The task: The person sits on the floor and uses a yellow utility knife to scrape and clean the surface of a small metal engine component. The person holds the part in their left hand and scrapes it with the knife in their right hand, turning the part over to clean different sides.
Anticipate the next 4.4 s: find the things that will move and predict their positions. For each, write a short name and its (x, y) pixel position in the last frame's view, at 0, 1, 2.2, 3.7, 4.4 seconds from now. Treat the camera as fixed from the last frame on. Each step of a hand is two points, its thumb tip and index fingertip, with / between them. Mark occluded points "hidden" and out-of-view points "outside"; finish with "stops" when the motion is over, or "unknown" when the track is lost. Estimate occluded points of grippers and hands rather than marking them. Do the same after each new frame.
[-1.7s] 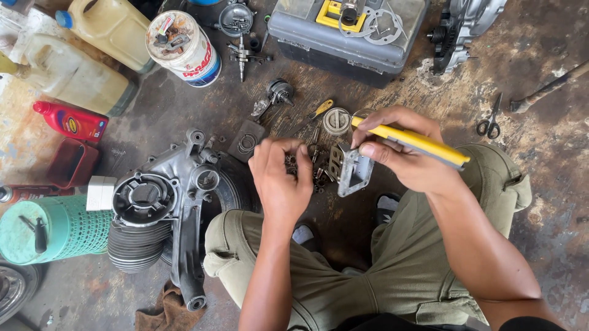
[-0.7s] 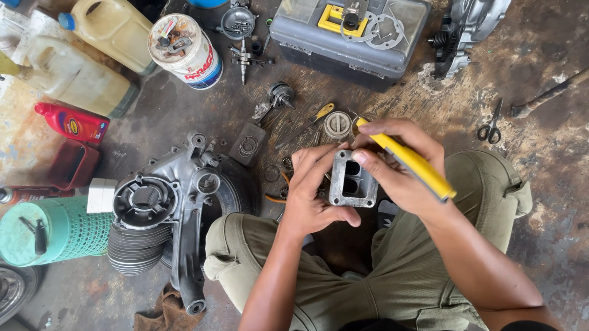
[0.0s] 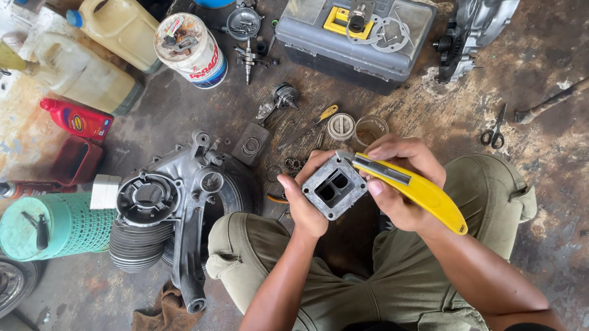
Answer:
yellow utility knife: (414, 188) (388, 202) (373, 210) (364, 219) (360, 219)
small rectangular metal engine part with ports: (334, 185) (324, 190) (321, 187) stops
left hand: (279, 178)/(346, 153) (271, 167)/(334, 166) (275, 165)/(334, 161) (274, 171)/(330, 161) (278, 170)/(329, 162)
right hand: (371, 178)/(376, 156) (346, 181)/(348, 168) (338, 182)/(344, 173) stops

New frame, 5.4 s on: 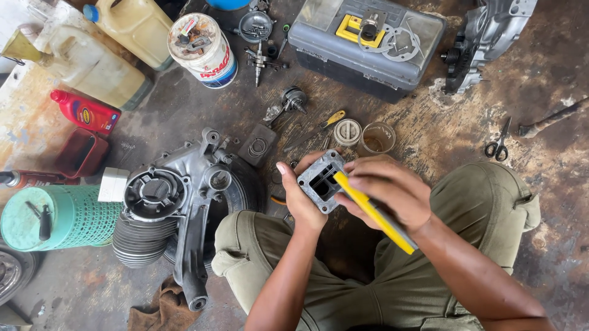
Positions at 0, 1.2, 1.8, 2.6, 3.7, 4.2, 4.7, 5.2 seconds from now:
yellow utility knife: (375, 212) (396, 175) (366, 155) (431, 117) (347, 176) (347, 177) (353, 172) (415, 111)
left hand: (276, 164)/(330, 156) (274, 156)/(325, 154) (286, 163)/(337, 160) (282, 161)/(334, 162) (296, 171)/(325, 154) (321, 167)/(321, 158) (318, 164)/(328, 158) (331, 127)/(309, 119)
right hand: (342, 192)/(349, 179) (409, 163)/(377, 133) (345, 172)/(342, 166) (424, 121)/(425, 99) (339, 180)/(352, 177) (342, 178)/(351, 178) (346, 173)/(358, 170) (424, 111)/(427, 119)

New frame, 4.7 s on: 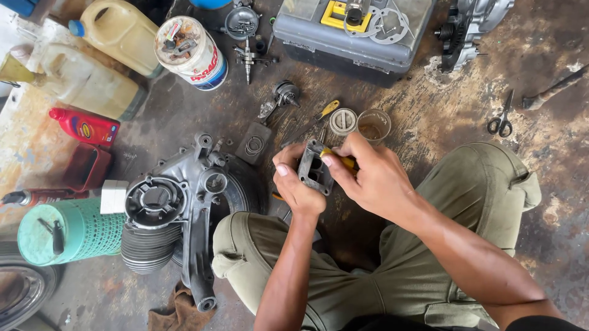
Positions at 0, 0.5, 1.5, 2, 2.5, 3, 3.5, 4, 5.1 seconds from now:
yellow utility knife: (341, 161) (398, 90) (341, 164) (330, 169) (326, 166) (323, 172) (328, 166) (325, 170) (358, 153)
small rectangular metal engine part with ports: (316, 168) (311, 167) (303, 166) (311, 169) (308, 170) (307, 169) (311, 171) (308, 171) (324, 178)
left hand: (303, 155)/(315, 148) (318, 116)/(295, 110) (264, 152)/(304, 143) (276, 158)/(310, 149) (275, 163)/(309, 150) (272, 162)/(305, 149) (275, 163)/(310, 150) (272, 164)/(308, 149) (295, 186)/(318, 159)
right hand: (332, 163)/(345, 159) (408, 90)/(413, 97) (331, 165)/(340, 161) (323, 168)/(333, 173) (320, 161)/(334, 169) (315, 172)/(329, 175) (319, 163)/(335, 169) (315, 169)/(332, 173) (337, 167)/(334, 157)

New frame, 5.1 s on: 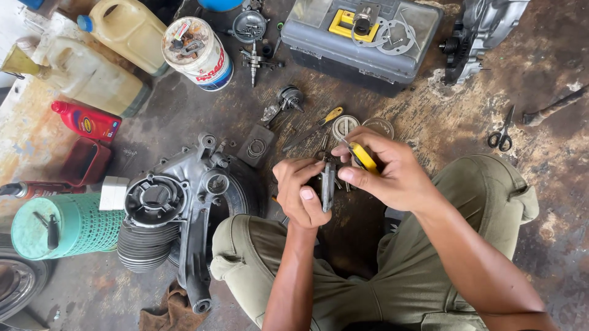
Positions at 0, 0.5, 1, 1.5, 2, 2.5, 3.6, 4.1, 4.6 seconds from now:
yellow utility knife: (364, 159) (366, 175) (384, 144) (366, 169) (368, 161) (374, 152) (365, 176) (374, 152) (394, 168)
small rectangular metal engine part with ports: (329, 182) (330, 201) (316, 203) (319, 199) (323, 195) (322, 194) (320, 201) (320, 194) (326, 205)
left hand: (300, 189)/(323, 163) (293, 174)/(317, 172) (281, 161)/(309, 165) (279, 162)/(305, 164) (282, 161)/(307, 162) (281, 161)/(305, 162) (285, 161)/(310, 163) (275, 163)/(306, 158) (280, 188)/(310, 169)
right hand: (342, 172)/(339, 162) (348, 181)/(351, 183) (364, 144)/(369, 154) (338, 196)/(334, 168) (339, 180)/(341, 168) (354, 157)/(347, 158) (343, 178)/(344, 180) (354, 157)/(347, 117) (363, 165)/(351, 153)

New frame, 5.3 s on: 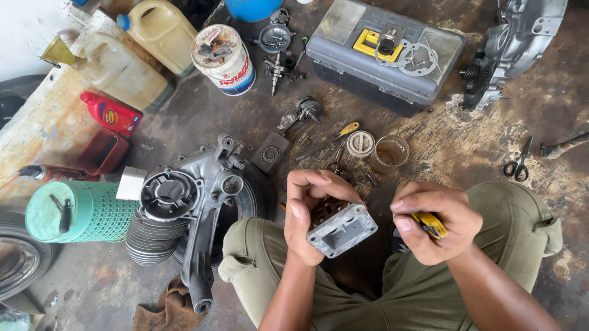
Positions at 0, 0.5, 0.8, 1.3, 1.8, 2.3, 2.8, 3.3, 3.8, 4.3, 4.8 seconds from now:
yellow utility knife: (429, 224) (427, 210) (398, 204) (374, 206) (376, 193) (351, 212) (348, 212) (347, 213) (346, 213) (344, 209) (348, 208)
small rectangular metal engine part with ports: (341, 229) (350, 218) (351, 208) (347, 200) (348, 190) (339, 185) stops
left hand: (292, 203)/(326, 185) (307, 184)/(336, 174) (313, 169)/(342, 173) (310, 164)/(346, 174) (301, 175)/(342, 164) (316, 170)/(335, 162) (313, 172)/(331, 167) stops
right hand: (398, 217)/(400, 206) (391, 204)/(390, 189) (376, 221)/(382, 176) (351, 229)/(350, 177) (347, 215)/(371, 168) (339, 216)/(352, 206) (339, 212)/(353, 212) (333, 212)/(349, 214) (331, 211)/(349, 216) (332, 206)/(348, 206) (335, 208)/(349, 209)

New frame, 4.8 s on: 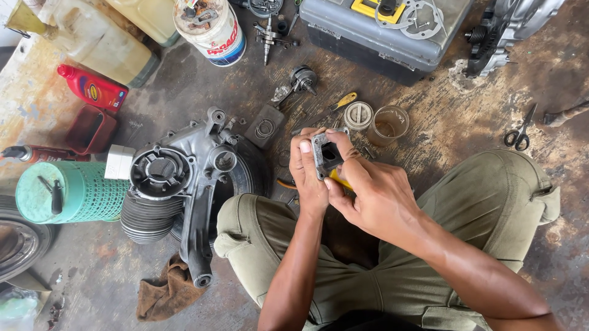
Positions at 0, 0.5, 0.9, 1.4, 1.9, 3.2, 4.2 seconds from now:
small rectangular metal engine part with ports: (329, 154) (330, 155) (329, 153) (329, 154) (332, 158) (335, 162) (336, 164)
left hand: (305, 142)/(323, 141) (305, 144)/(324, 143) (304, 143)/(323, 143) (304, 143)/(322, 148) (308, 146)/(324, 151) (313, 149)/(322, 155) (311, 150)/(323, 157)
right hand: (327, 180)/(342, 180) (322, 180)/(342, 182) (330, 172)/(348, 175) (334, 176)/(349, 179) (327, 179)/(344, 183) (340, 183)/(352, 184) (341, 179)/(355, 193)

